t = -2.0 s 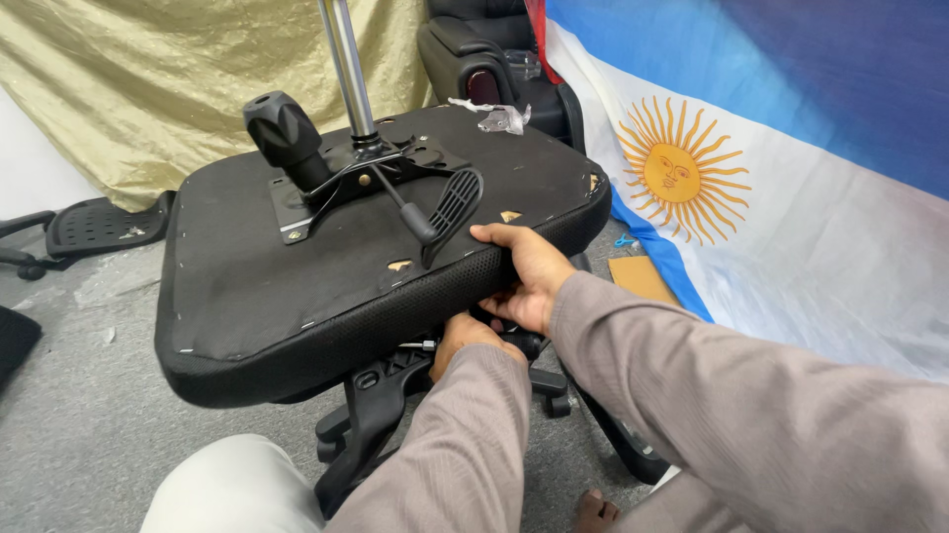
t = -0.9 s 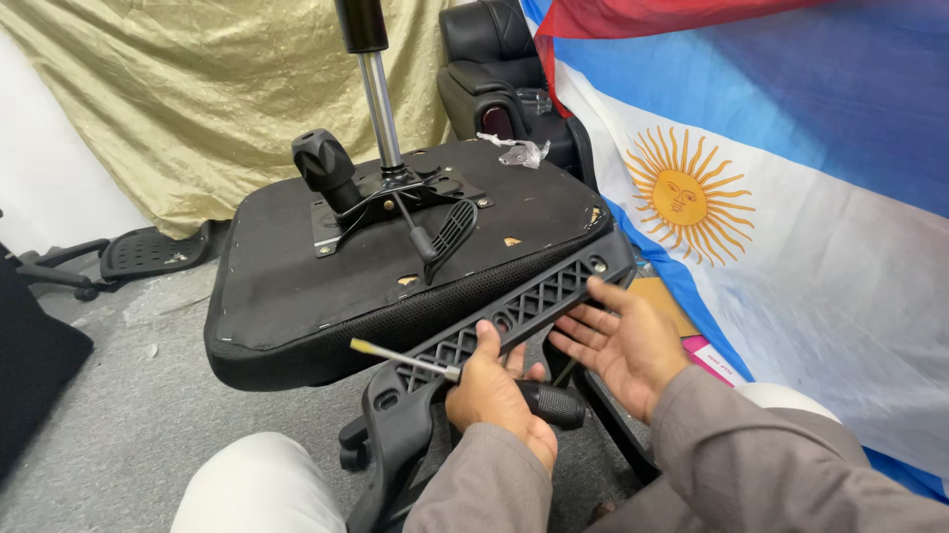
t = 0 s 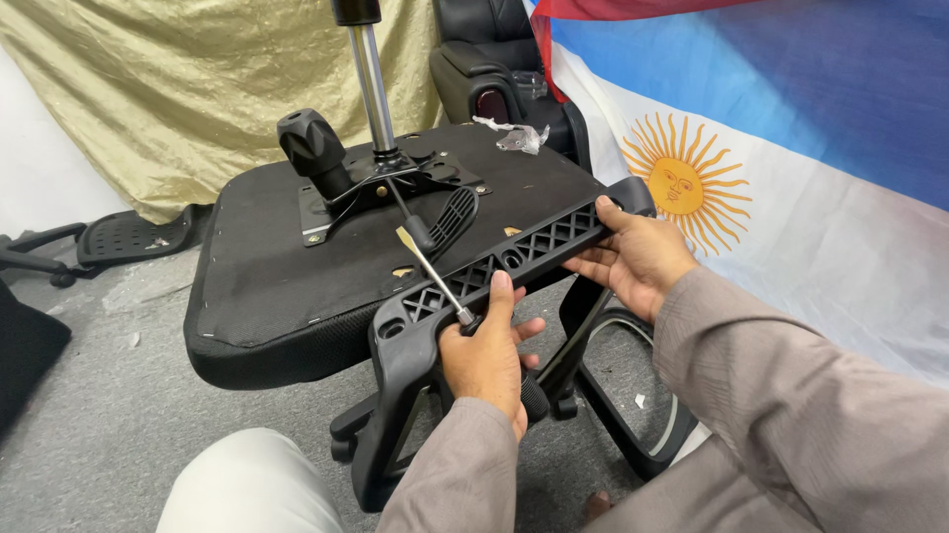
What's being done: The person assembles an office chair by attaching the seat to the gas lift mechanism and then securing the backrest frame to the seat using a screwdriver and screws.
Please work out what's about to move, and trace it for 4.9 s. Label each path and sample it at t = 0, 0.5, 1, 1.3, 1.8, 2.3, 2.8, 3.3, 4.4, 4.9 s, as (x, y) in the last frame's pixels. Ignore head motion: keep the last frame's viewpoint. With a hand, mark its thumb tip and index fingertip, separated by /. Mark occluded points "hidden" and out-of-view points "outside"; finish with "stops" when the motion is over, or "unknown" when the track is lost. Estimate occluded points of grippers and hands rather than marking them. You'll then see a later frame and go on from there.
flathead screwdriver with black handle: (470, 323) (463, 312) (360, 250) (374, 257) (377, 254) (372, 252) stops
black loop armrest with lattice bar: (512, 262) (503, 253) (502, 235) stops
small silver screw: hidden hidden hidden hidden hidden (601, 196) (600, 201) (607, 204) (507, 209) (507, 209)
left hand: (500, 276)/(505, 296) (489, 264)/(499, 292) (418, 257)/(386, 271) (438, 301)/(394, 255) (446, 284)/(393, 267) (446, 286)/(393, 264) (445, 285)/(395, 269) (449, 290)/(397, 270) (443, 284)/(391, 268) (445, 282)/(401, 255)
right hand: (605, 200)/(585, 214) (594, 198)/(577, 209) (593, 188)/(577, 201) (594, 184)/(574, 197) (598, 189)/(597, 200) (609, 202)/(619, 198) (606, 191)/(603, 195) (614, 198)/(609, 202) (604, 202)/(592, 169) (623, 203)/(620, 179)

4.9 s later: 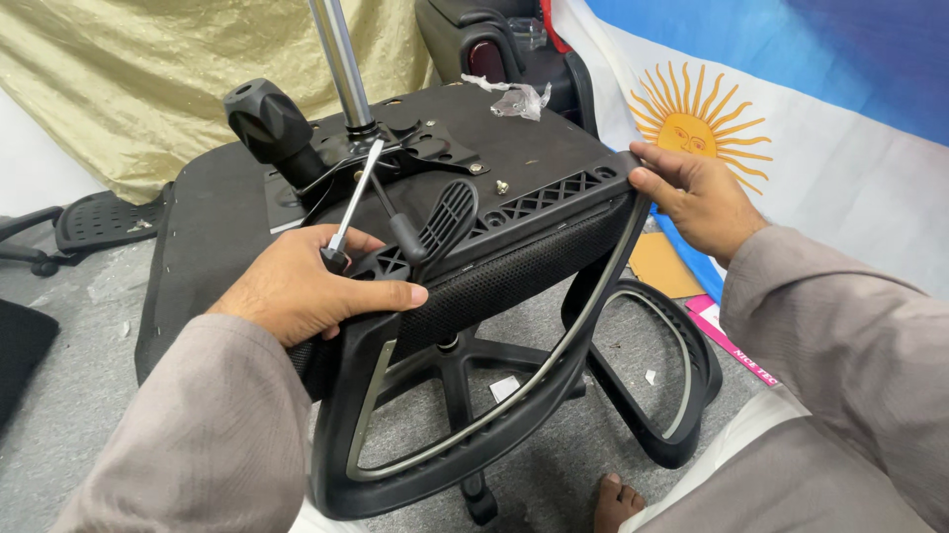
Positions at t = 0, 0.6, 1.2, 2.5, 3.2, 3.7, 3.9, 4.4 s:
flathead screwdriver with black handle: (332, 255) (323, 252) (662, 365) (647, 378) (640, 386) (662, 387) (668, 409) (698, 486)
black loop armrest with lattice bar: (494, 221) (491, 226) (564, 327) stops
left hand: (422, 295)/(373, 257) (422, 263)/(333, 230) (706, 374)/(679, 378) (655, 393)/(652, 405) (657, 400)/(637, 391) (677, 402)/(655, 383) (677, 418)/(660, 409) (706, 508)/(697, 513)
right hand: (635, 179)/(631, 149) (632, 195)/(647, 154) (713, 281)/(688, 282) (681, 379)/(674, 358) (666, 384)/(636, 355) unknown

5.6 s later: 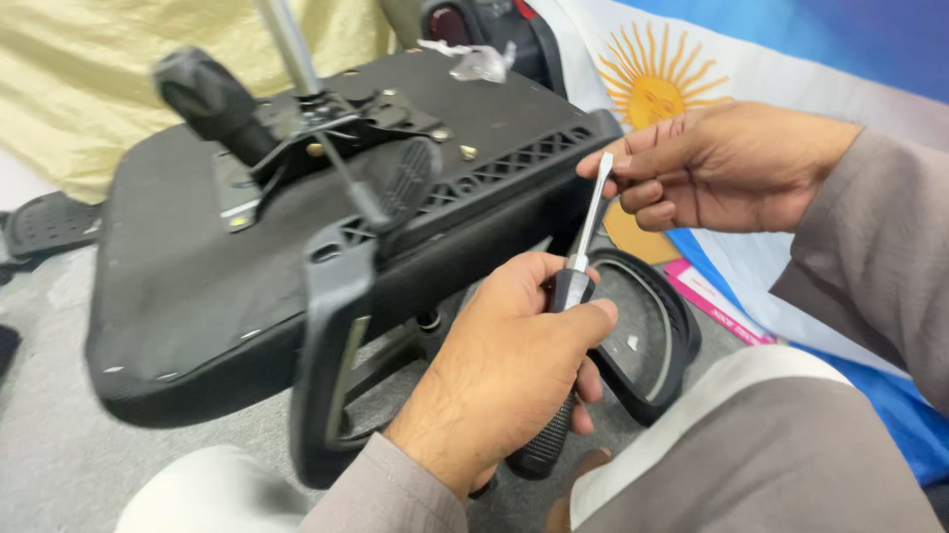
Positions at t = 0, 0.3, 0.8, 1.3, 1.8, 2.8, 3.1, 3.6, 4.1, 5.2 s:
flathead screwdriver with black handle: (569, 296) (551, 301) (525, 237) (496, 165) (622, 55) (575, 179) (544, 200) (533, 218) (534, 216) (504, 226)
black loop armrest with lattice bar: (464, 185) (464, 185) (464, 185) (464, 185) (455, 155) (318, 208) (279, 204) (274, 214) (274, 217) (283, 213)
black chair seat with gas lift: (329, 192) (329, 192) (329, 192) (329, 192) (344, 160) (334, 146) (327, 140) (327, 150) (324, 151) (318, 139)
small silver screw: hidden (476, 115) (306, 146) stops
small silver screw: hidden hidden (544, 57) (376, 176) stops
left hand: (614, 310)/(603, 300) (575, 331)/(571, 311) (537, 262)/(546, 238) (524, 208)/(457, 174) (403, 192)/(409, 241) (231, 203)/(254, 246) (348, 202)/(259, 284) (355, 221)/(250, 247) (359, 234)/(262, 255) (370, 216)/(266, 254)
right hand: (611, 154)/(575, 178) (515, 127)/(502, 137) (545, 76)/(537, 76) (499, 176)/(495, 200) (568, 68)/(604, 88) (517, 144)/(540, 183) (492, 160)/(511, 200) (487, 186)/(502, 220) (490, 185)/(498, 216) (472, 298)/(457, 228)

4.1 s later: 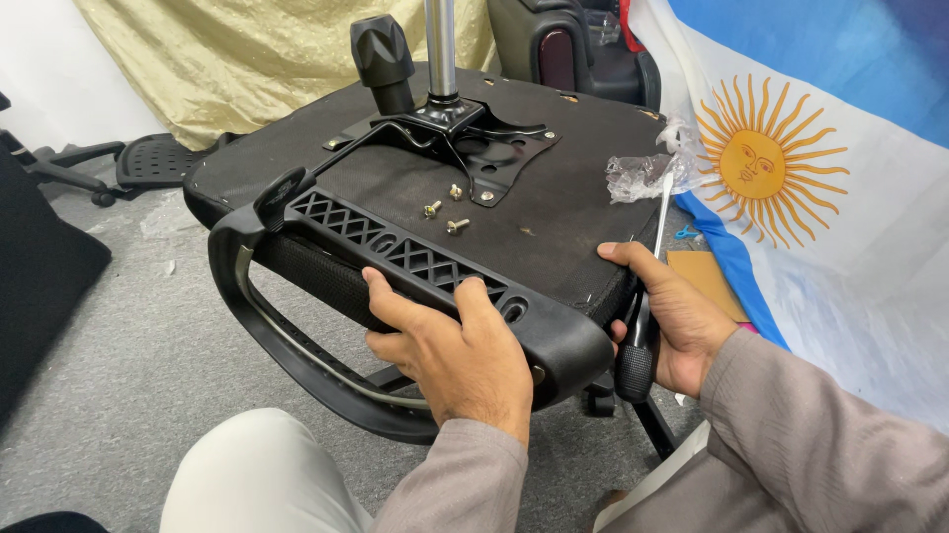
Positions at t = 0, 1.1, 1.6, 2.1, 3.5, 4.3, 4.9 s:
flathead screwdriver with black handle: (647, 290) (630, 303) (686, 285) (674, 285) (721, 296) (708, 259) (618, 195)
black loop armrest with lattice bar: (383, 243) (395, 246) (429, 256) (431, 255) (454, 252) stops
left hand: (466, 278)/(359, 277) (486, 264)/(364, 278) (532, 263)/(486, 228) (572, 327)/(432, 249) (545, 320)/(456, 241) (545, 308)/(465, 253) (521, 283)/(370, 256)
right hand: (605, 248)/(603, 280) (579, 377)/(570, 292) (636, 358)/(611, 289) (626, 352)/(598, 271) (644, 355)/(641, 284) (636, 321)/(639, 276) (567, 248)/(559, 242)

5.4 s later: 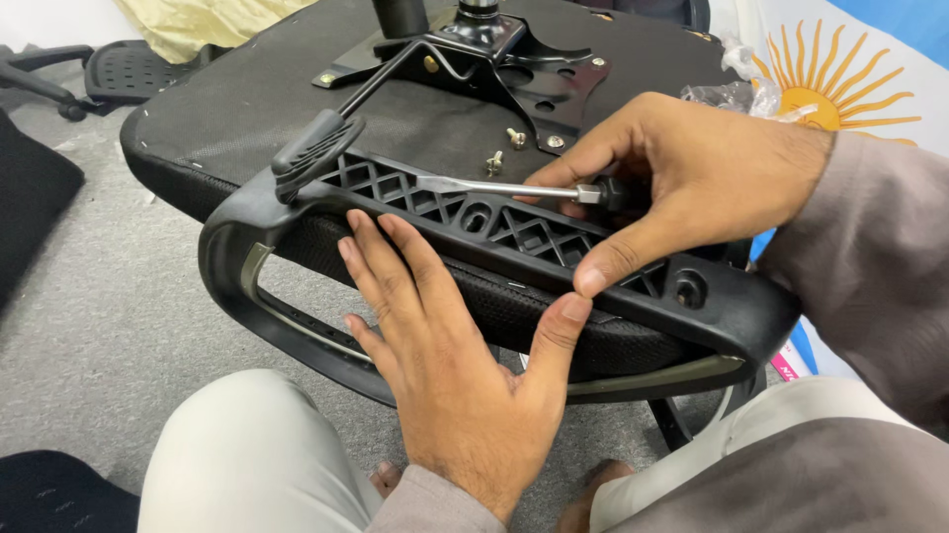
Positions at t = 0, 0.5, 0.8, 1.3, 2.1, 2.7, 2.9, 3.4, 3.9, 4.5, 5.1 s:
flathead screwdriver with black handle: (601, 194) (573, 216) (579, 211) (649, 194) (491, 170) (380, 166) (382, 162) (390, 158) (500, 151) (600, 160) (630, 162)
black loop armrest with lattice bar: (476, 219) (475, 229) (476, 229) (471, 222) (489, 239) (469, 231) (474, 229) (476, 228) (468, 226) stops
left hand: (579, 297)/(381, 222) (572, 301)/(378, 234) (570, 299)/(375, 238) (595, 293)/(369, 229) (517, 296)/(309, 244) (526, 281)/(298, 236) (528, 284)/(309, 234) (522, 278)/(313, 230) (511, 272)/(312, 234) (517, 265)/(319, 221) (512, 263)/(316, 225)
right hand: (591, 288)/(516, 215) (587, 298)/(517, 229) (592, 271)/(533, 229) (614, 267)/(604, 245) (474, 232)/(463, 193) (449, 271)/(418, 185) (453, 271)/(424, 180) (449, 270)/(423, 183) (509, 244)/(483, 196) (549, 233)/(547, 224) (569, 237)/(548, 222)

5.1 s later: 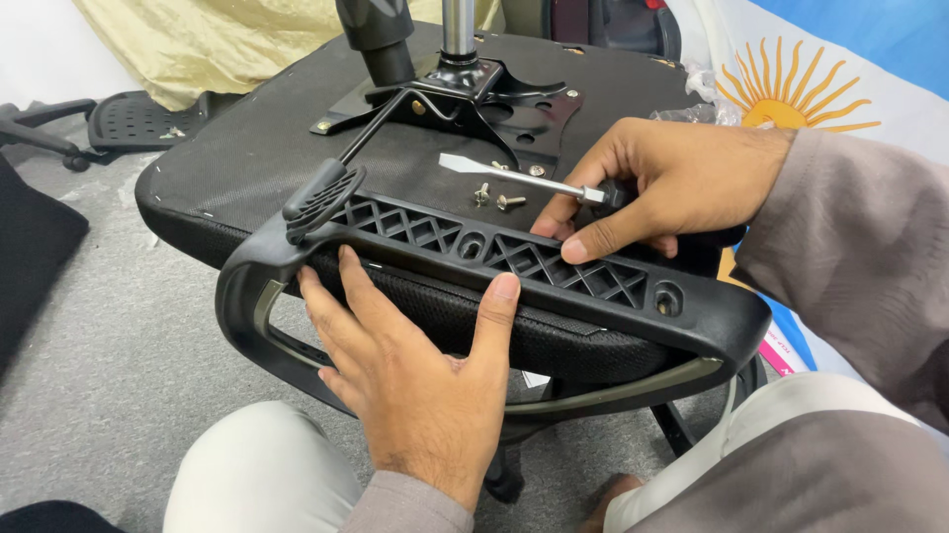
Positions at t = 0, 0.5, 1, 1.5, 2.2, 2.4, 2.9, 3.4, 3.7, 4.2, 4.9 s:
flathead screwdriver with black handle: (603, 195) (585, 197) (589, 202) (582, 222) (576, 173) (567, 183) (602, 161) stops
black loop armrest with lattice bar: (472, 247) (464, 245) (467, 246) (463, 247) (475, 250) (475, 250) (475, 250) (475, 250) (492, 257) stops
small silver screw: (510, 201) (510, 201) (510, 201) (510, 201) (529, 201) (535, 201) (548, 201) (581, 212) (601, 219) (655, 298) (647, 304)
left hand: (511, 283)/(334, 253) (501, 281)/(334, 252) (501, 281)/(337, 249) (498, 278)/(337, 251) (513, 206)/(508, 189) (497, 203)/(494, 188) (548, 212)/(537, 189) (575, 242)/(557, 220) (615, 319)/(579, 254) (614, 340)/(574, 255) (618, 343)/(582, 257)
right hand: (561, 258)/(543, 245) (541, 260)/(530, 243) (544, 262)/(533, 246) (565, 241)/(533, 238) (557, 186)/(562, 145) (545, 193)/(556, 150) (565, 220)/(546, 172) (594, 241)/(555, 192) (615, 233)/(582, 218) (672, 313)/(642, 295) (664, 309)/(632, 298)

